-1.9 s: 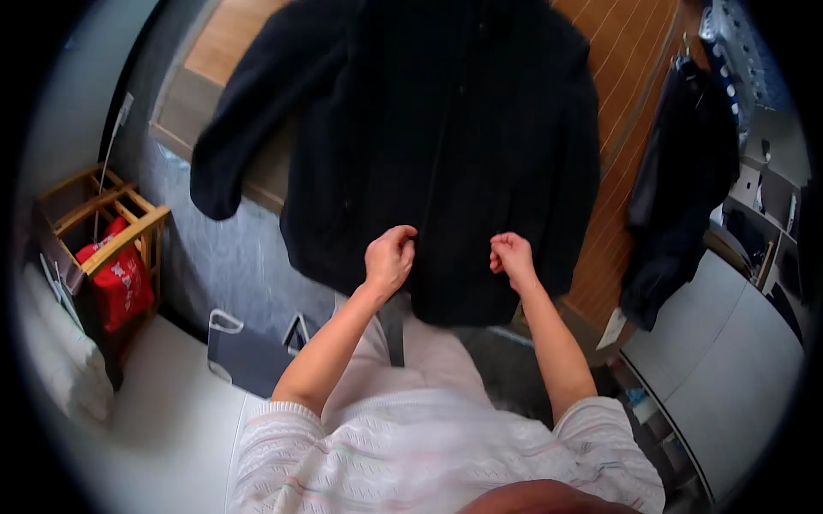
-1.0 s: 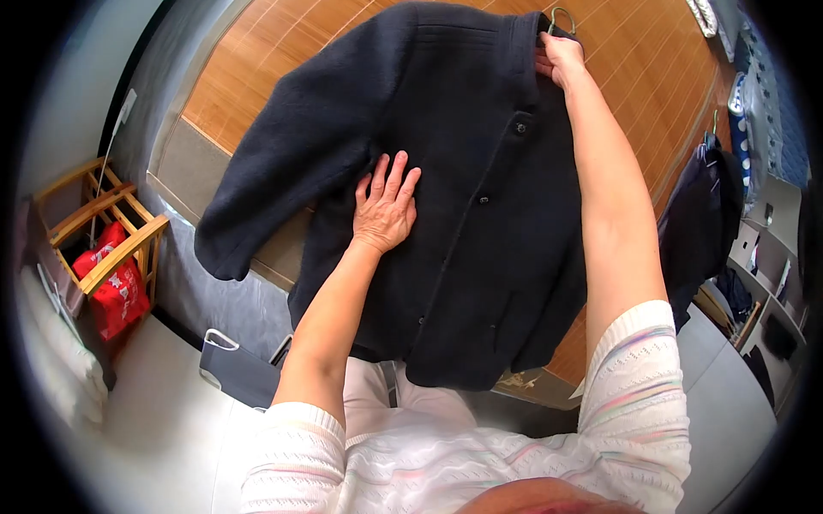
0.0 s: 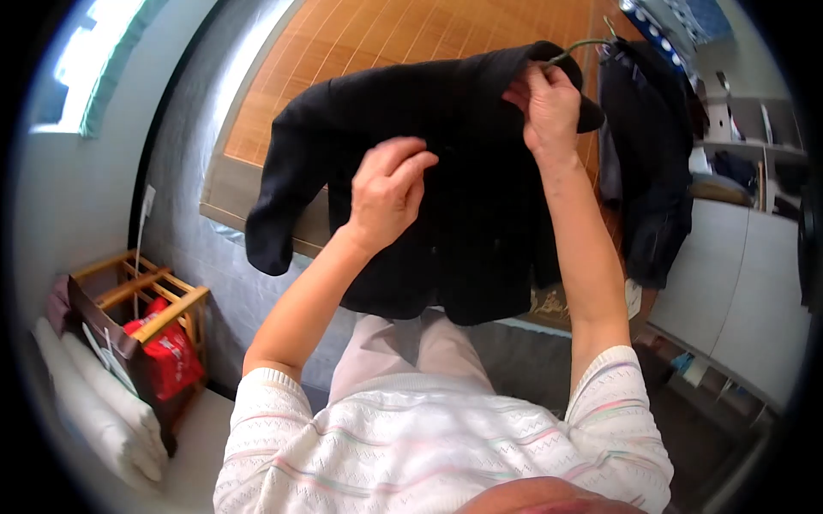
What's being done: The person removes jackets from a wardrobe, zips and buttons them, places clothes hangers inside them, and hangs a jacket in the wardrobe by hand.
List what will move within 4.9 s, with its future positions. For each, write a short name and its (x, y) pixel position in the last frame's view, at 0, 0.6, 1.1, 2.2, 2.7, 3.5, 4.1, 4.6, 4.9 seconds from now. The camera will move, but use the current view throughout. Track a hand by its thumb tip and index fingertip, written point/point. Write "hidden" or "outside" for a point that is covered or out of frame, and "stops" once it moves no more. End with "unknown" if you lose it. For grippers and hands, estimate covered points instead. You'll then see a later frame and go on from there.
dark navy wool coat: (444, 180) (435, 198) (421, 208) (430, 199) (438, 185) (438, 201) (429, 210) stops
green wire hanger: (550, 63) (540, 108) (482, 143) (456, 116) (442, 106) (425, 94) (439, 117) stops
left hand: (413, 169)/(423, 149) (344, 177)/(350, 140) (358, 181)/(366, 157) (436, 115)/(434, 105) (401, 47)/(401, 44) (435, 133)/(457, 124) (446, 148)/(449, 134) (443, 139)/(438, 130) (443, 134)/(440, 125)
right hand: (526, 58)/(520, 61) (518, 108)/(515, 106) (448, 151)/(448, 141) (500, 128)/(522, 120) (527, 86)/(524, 78) (515, 90)/(515, 91) (453, 138)/(453, 148) (457, 144)/(455, 144) (456, 140)/(453, 141)

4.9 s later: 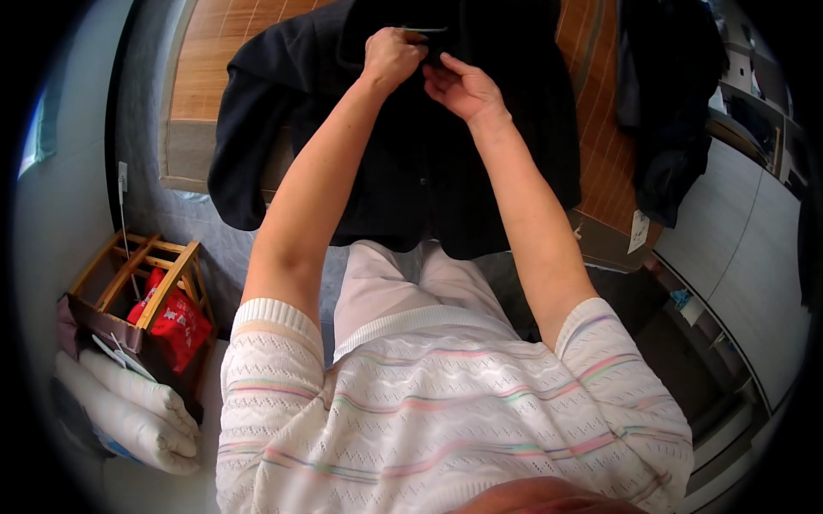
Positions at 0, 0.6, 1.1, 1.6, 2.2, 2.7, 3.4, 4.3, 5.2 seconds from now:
dark navy wool coat: (418, 128) (407, 127) (401, 121) (394, 117) (391, 115) (389, 116) (389, 106) (382, 92) (379, 91)
green wire hanger: (414, 31) (413, 52) (414, 28) outside outside outside (540, 9) outside outside
left hand: (424, 48)/(420, 37) (401, 62)/(403, 51) (387, 69)/(399, 61) (363, 74)/(383, 66) (325, 75)/(336, 68) (343, 53)/(316, 39) (334, 9)/(315, 7) (329, 7)/outside (359, 5)/outside
right hand: (442, 55)/(439, 55) (489, 65)/(491, 71) (411, 29)/(422, 18) (367, 20)/(366, 2) outside outside/(457, 3) outside outside outside

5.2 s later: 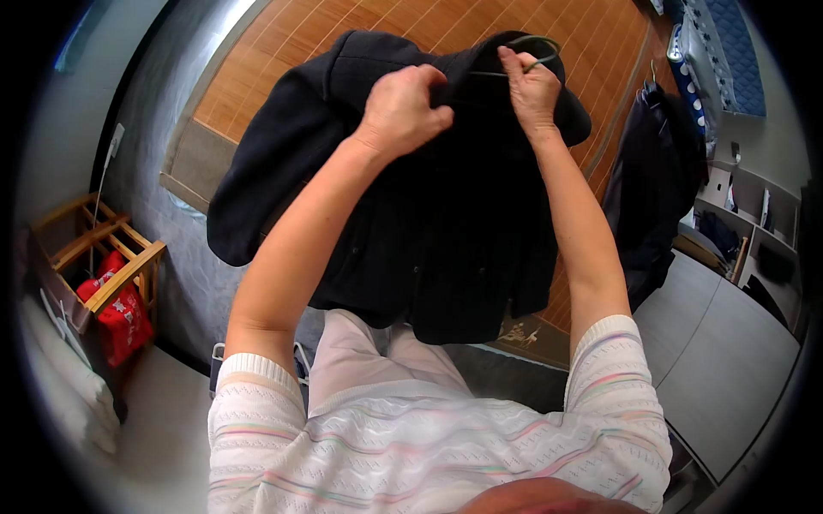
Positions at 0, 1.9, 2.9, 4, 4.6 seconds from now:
dark navy wool coat: (424, 193) outside (568, 513) (574, 501) (578, 503)
green wire hanger: (514, 71) outside outside outside (635, 513)
left hand: (443, 110)/(436, 81) outside (605, 497)/(613, 493) (625, 470)/(630, 468) (614, 485)/(628, 484)
right hand: (502, 51)/(512, 75) outside outside outside/(642, 510) (644, 512)/(643, 508)

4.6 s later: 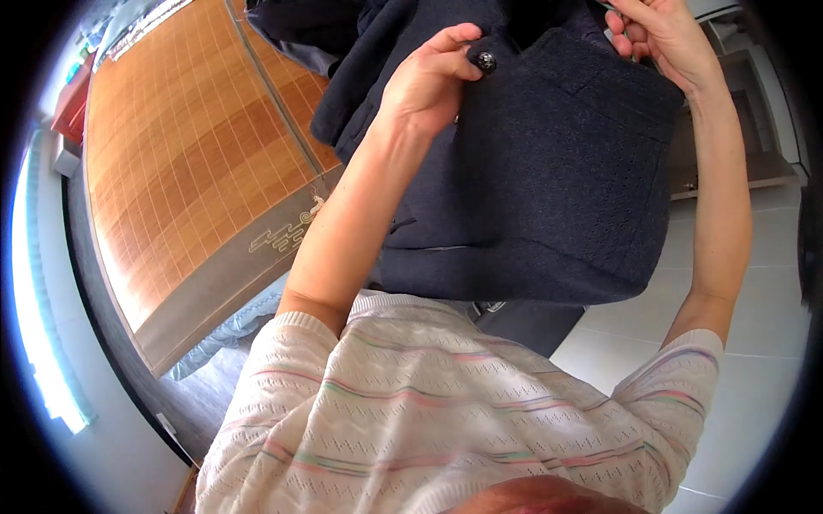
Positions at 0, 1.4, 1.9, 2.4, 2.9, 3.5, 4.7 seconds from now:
dark navy wool coat: (514, 154) hidden (649, 193) (651, 146) (684, 134) (679, 119) (655, 71)
green wire hanger: (620, 19) hidden (769, 147) (747, 124) (736, 116) (715, 101) (686, 49)

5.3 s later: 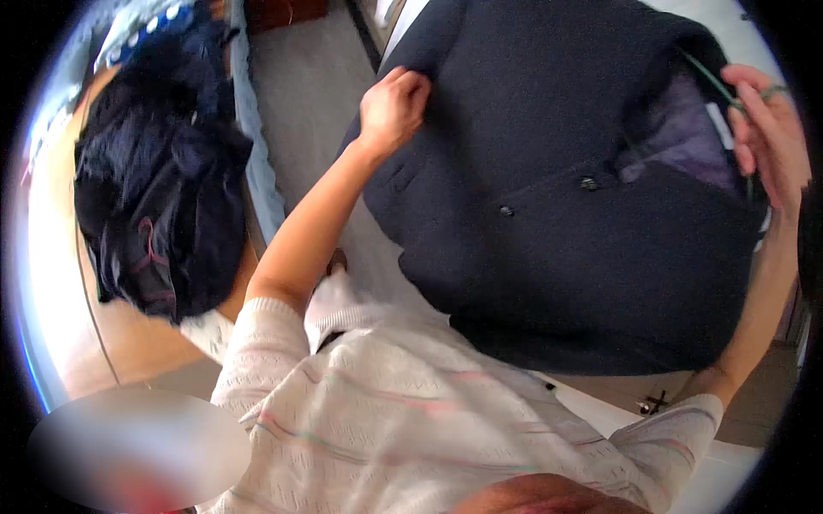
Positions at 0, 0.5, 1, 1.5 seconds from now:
dark navy wool coat: (559, 193) outside outside outside
green wire hanger: (733, 100) outside hidden hidden
left hand: (423, 87)/(422, 83) outside outside outside
right hand: (739, 82)/(720, 78) outside outside outside

